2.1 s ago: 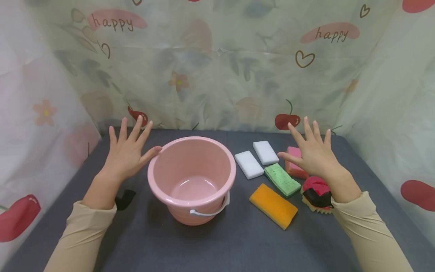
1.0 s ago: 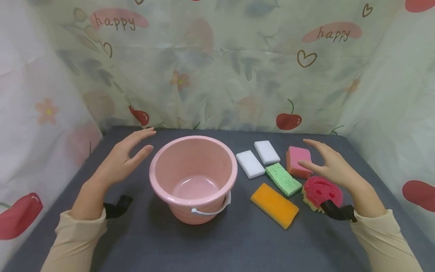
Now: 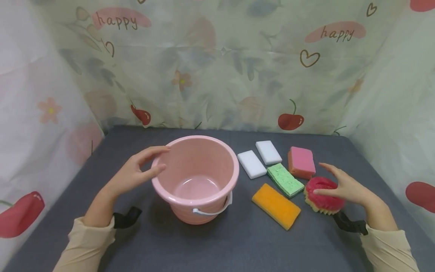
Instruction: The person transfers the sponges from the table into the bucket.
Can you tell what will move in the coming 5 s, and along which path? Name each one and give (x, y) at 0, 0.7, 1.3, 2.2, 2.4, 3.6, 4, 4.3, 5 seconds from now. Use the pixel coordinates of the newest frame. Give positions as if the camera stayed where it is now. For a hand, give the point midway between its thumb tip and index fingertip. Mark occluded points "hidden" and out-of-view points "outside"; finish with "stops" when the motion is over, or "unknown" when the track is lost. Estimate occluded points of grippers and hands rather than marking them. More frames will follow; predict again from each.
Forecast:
round pink smiley sponge: (324, 195) (324, 195) (322, 192) (316, 170) (314, 166) (288, 146) (278, 144) (268, 146) (242, 145)
right hand: (313, 177) (315, 188) (316, 186) (311, 167) (309, 163) (286, 146) (276, 144) (265, 146) (241, 145)

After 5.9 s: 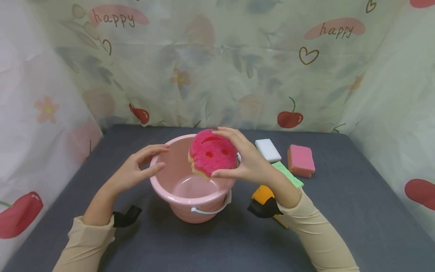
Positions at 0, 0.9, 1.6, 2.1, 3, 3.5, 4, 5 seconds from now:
round pink smiley sponge: (213, 154) (206, 162) (204, 188) stops
right hand: (214, 154) (206, 160) (204, 162) (221, 154) (275, 142) (296, 147) (298, 154) (299, 157)

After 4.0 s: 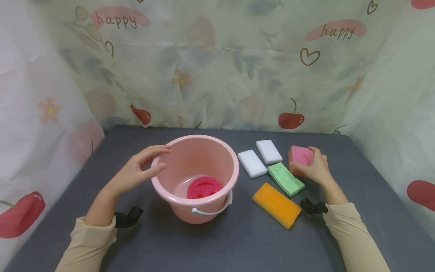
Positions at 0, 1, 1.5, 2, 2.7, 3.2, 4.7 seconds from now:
thick pink rectangular sponge: (301, 160) (301, 161) (304, 158) (305, 154) (301, 148) (297, 144) (272, 142)
right hand: (299, 155) (300, 157) (303, 155) (305, 152) (300, 146) (296, 142) (273, 141)

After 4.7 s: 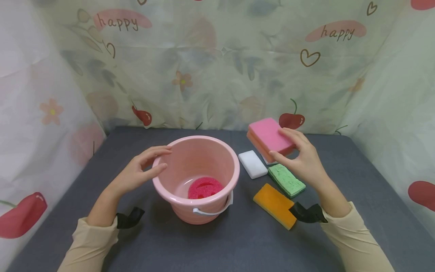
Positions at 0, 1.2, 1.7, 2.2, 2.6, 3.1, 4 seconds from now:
thick pink rectangular sponge: (271, 140) (241, 144) (229, 146) (218, 149) (212, 151) (208, 156) (207, 160)
right hand: (273, 141) (247, 151) (237, 155) (226, 157) (220, 158) (215, 160) (212, 163)

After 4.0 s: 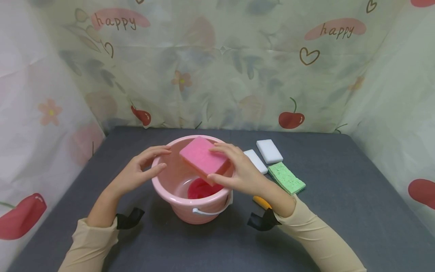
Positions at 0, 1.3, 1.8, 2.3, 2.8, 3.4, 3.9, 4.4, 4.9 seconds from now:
thick pink rectangular sponge: (206, 159) (208, 175) stops
orange rectangular sponge: (262, 202) (262, 202) (262, 202) (262, 202) (262, 202) (276, 205) (275, 204) (272, 196) (271, 186)
right hand: (211, 163) (238, 153) (252, 160) (258, 172) (262, 186) (263, 193) (264, 192) (264, 186) (265, 178)

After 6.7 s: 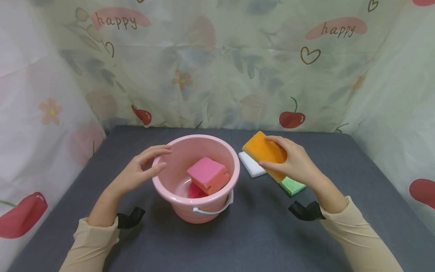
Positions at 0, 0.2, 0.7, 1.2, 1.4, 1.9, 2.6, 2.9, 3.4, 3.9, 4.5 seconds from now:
orange rectangular sponge: (266, 155) (264, 153) (258, 148) (249, 145) (245, 145) (233, 146) (217, 150) (210, 153) (200, 161) (193, 169) (187, 173)
right hand: (261, 150) (260, 148) (254, 143) (246, 140) (241, 140) (229, 142) (214, 145) (207, 147) (196, 156) (189, 165) (183, 171)

